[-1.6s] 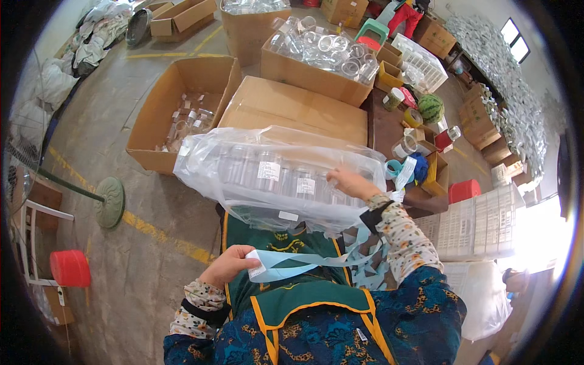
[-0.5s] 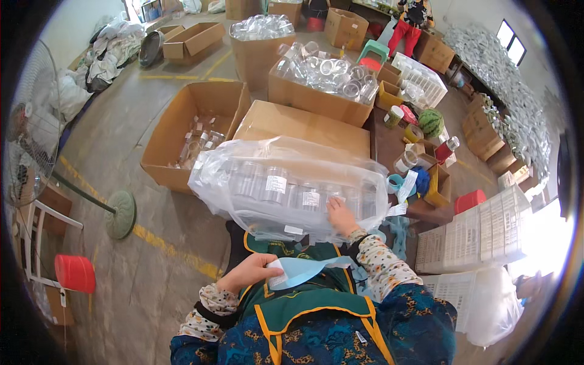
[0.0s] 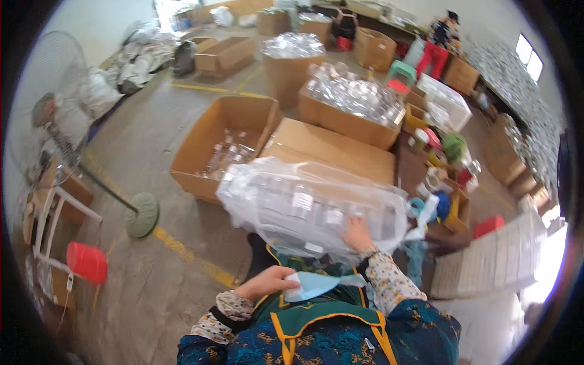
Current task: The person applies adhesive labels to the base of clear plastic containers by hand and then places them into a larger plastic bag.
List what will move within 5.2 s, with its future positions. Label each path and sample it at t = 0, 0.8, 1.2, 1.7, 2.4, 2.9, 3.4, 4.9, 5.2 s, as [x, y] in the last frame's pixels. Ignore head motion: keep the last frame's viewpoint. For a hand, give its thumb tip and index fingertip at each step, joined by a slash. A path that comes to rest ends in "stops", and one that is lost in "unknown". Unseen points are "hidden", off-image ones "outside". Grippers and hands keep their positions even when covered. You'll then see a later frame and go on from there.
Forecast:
light blue label backing strip: [312, 285] [315, 285] [328, 279] [313, 276] [293, 261] [299, 264] [294, 263] [291, 262] [287, 261]
clear plastic jar: [301, 203] [301, 203] [301, 203] [301, 203] [301, 203] [301, 203] [303, 202] [207, 125] hidden
clear plastic jar: [272, 197] [272, 197] [272, 197] [272, 197] [272, 197] [272, 197] [281, 195] [180, 108] hidden
white printed adhesive label: hidden hidden hidden [321, 273] [322, 227] [274, 188] [280, 198] [185, 112] hidden
left hand: [299, 281]/[298, 283] [298, 286]/[298, 286] [303, 281]/[301, 282] [297, 278]/[302, 274] [282, 265]/[292, 264] [278, 266]/[288, 266] [273, 266]/[282, 266] [270, 265]/[280, 265] [271, 263]/[278, 266]
right hand: [343, 232]/[350, 216] [357, 217]/[358, 209] [355, 223]/[354, 215] [337, 268]/[326, 255] [316, 239]/[316, 232] [282, 189]/[274, 184] [290, 191]/[287, 172] [250, 126]/[252, 130] [266, 177]/[270, 179]

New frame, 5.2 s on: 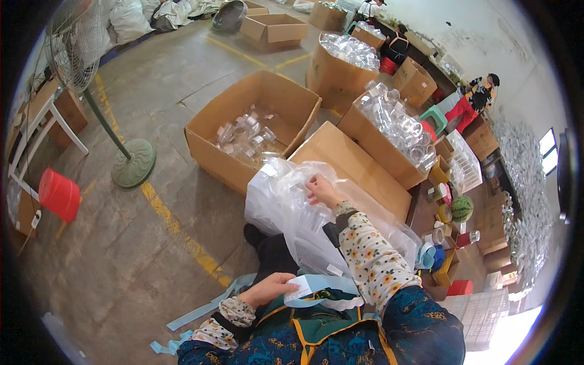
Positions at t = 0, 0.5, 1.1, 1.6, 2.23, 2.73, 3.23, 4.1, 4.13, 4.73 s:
light blue label backing strip: [317, 286] [312, 285] [317, 283] [339, 293] [356, 304] [361, 310] [340, 302] [356, 311] [354, 310] [348, 317]
large translucent plastic bag: [319, 219] [315, 215] [318, 217] [326, 230] stops
white printed adhesive label: hidden hidden hidden hidden [358, 301] [377, 306] [378, 241] hidden hidden hidden
left hand: [299, 284]/[303, 287] [298, 284]/[302, 287] [299, 286]/[304, 287] [320, 294]/[321, 296] [344, 304]/[344, 300] [343, 309]/[346, 306] [318, 302]/[321, 300] [347, 303]/[344, 293] [346, 305]/[343, 297] [337, 313]/[337, 312]
right hand: [306, 183]/[308, 186] [293, 174]/[299, 169] [331, 181]/[331, 187] [371, 234]/[369, 224] [366, 300]/[361, 282] [386, 302]/[388, 299] [382, 248]/[380, 240] [355, 297]/[350, 278] [357, 298]/[352, 278] [357, 308]/[359, 303]

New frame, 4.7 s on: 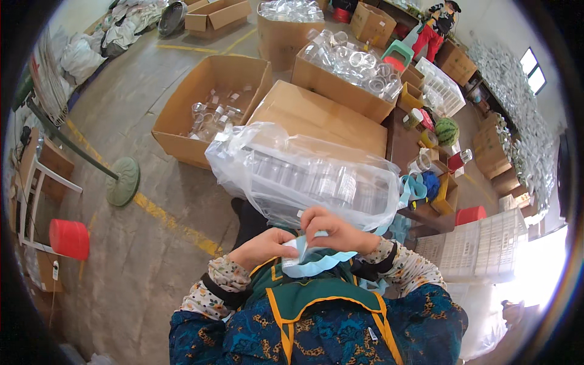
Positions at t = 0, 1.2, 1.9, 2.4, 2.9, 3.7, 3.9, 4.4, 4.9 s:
light blue label backing strip: [308, 255] [307, 243] [304, 239] [304, 241] [299, 249] [288, 234] [289, 232] [296, 234] [303, 235]
clear plastic jar: [303, 175] [318, 169] [190, 62] hidden hidden hidden hidden hidden hidden
clear plastic jar: hidden [336, 177] [206, 77] hidden hidden hidden hidden hidden hidden
white printed adhesive label: hidden hidden hidden [291, 239] [290, 234] [273, 163] [276, 165] [283, 169] [283, 169]
left hand: [296, 253]/[299, 252] [280, 244]/[284, 245] [279, 235]/[279, 235] [277, 244]/[280, 243] [281, 244]/[285, 244] [267, 238]/[271, 240] [268, 237]/[271, 239] [272, 237]/[271, 240] [279, 236]/[280, 235]
right hand: [313, 243]/[312, 236] [318, 170]/[327, 163] [260, 155]/[249, 141] [308, 232]/[293, 221] [299, 233]/[296, 227] [280, 166]/[276, 165] [281, 166]/[273, 160] [307, 154]/[308, 138] [311, 226]/[300, 213]

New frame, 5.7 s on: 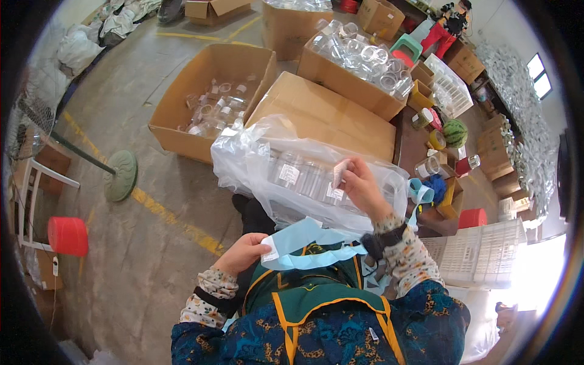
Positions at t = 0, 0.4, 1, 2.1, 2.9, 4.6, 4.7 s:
light blue label backing strip: [294, 239] [306, 248] [304, 245] [302, 248] [297, 231] [314, 248] [315, 248]
clear plastic jar: [335, 188] hidden hidden [336, 190] [173, 96] hidden hidden
clear plastic jar: hidden hidden hidden [357, 193] [201, 75] hidden hidden
white printed adhesive label: [339, 172] [310, 177] [313, 182] hidden hidden hidden hidden
left hand: [272, 244]/[278, 244] [274, 250]/[278, 249] [275, 246]/[281, 246] [268, 250]/[274, 249] [286, 226]/[291, 223] [308, 246]/[303, 241] [309, 247]/[303, 241]
right hand: [345, 173]/[341, 166] [314, 178]/[307, 169] [307, 171]/[304, 157] [341, 181]/[344, 177] [293, 151]/[291, 151] [318, 230]/[307, 211] [317, 243]/[303, 224]

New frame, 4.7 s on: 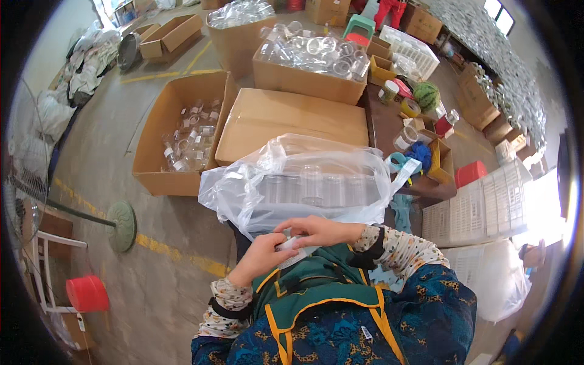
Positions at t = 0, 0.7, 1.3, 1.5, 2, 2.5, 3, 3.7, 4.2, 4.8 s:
light blue label backing strip: [297, 250] [317, 273] [304, 251] [303, 253] [308, 252] [323, 265] [317, 264] [312, 254] [316, 249] [310, 238]
clear plastic jar: [311, 184] [311, 184] [311, 184] [311, 184] [311, 184] [311, 184] [311, 184] [311, 184] [322, 178] [221, 118]
clear plastic jar: [334, 191] [334, 191] [334, 191] [334, 191] [334, 191] [334, 191] [334, 191] [334, 191] [345, 191] [218, 138]
white printed adhesive label: [290, 245] [301, 271] [310, 174] [309, 174] [313, 179] [313, 179] [313, 179] [313, 179] [322, 179] hidden
white printed adhesive label: hidden hidden hidden hidden hidden [307, 262] [323, 249] [332, 185] [344, 198] hidden
left hand: [291, 249]/[286, 245] [296, 271]/[306, 264] [275, 261]/[280, 258] [275, 261]/[280, 260] [286, 256]/[285, 255] [296, 268]/[300, 262] [297, 262]/[304, 257] [279, 261]/[283, 259] [283, 257]/[286, 255] [278, 248]/[280, 248]
right hand: [297, 245]/[280, 230] [318, 265]/[311, 262] [316, 174]/[307, 167] [315, 176]/[305, 172] [308, 192]/[303, 183] [319, 257]/[301, 248] [330, 237]/[331, 233] [338, 188]/[329, 184] [338, 185]/[331, 165] [234, 136]/[231, 122]

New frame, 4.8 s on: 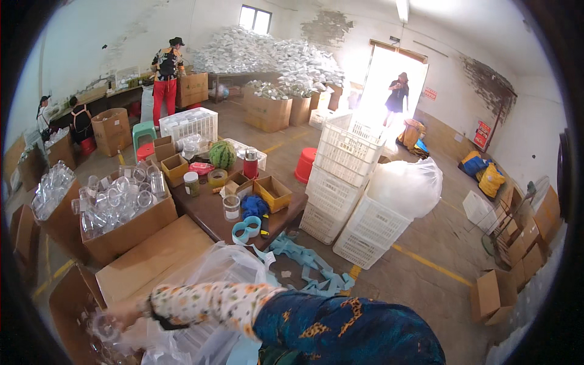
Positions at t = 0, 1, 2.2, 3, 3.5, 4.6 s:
light blue label backing strip: [245, 351] hidden hidden hidden [257, 347] [259, 340]
large translucent plastic bag: [205, 297] [205, 297] [205, 297] [205, 297] [207, 318] [203, 319]
white printed adhesive label: hidden hidden hidden [222, 263] [237, 259] [237, 284]
right hand: [124, 332]/[113, 323] outside outside [231, 262]/[219, 245] [242, 256]/[230, 253] [242, 279]/[235, 276]

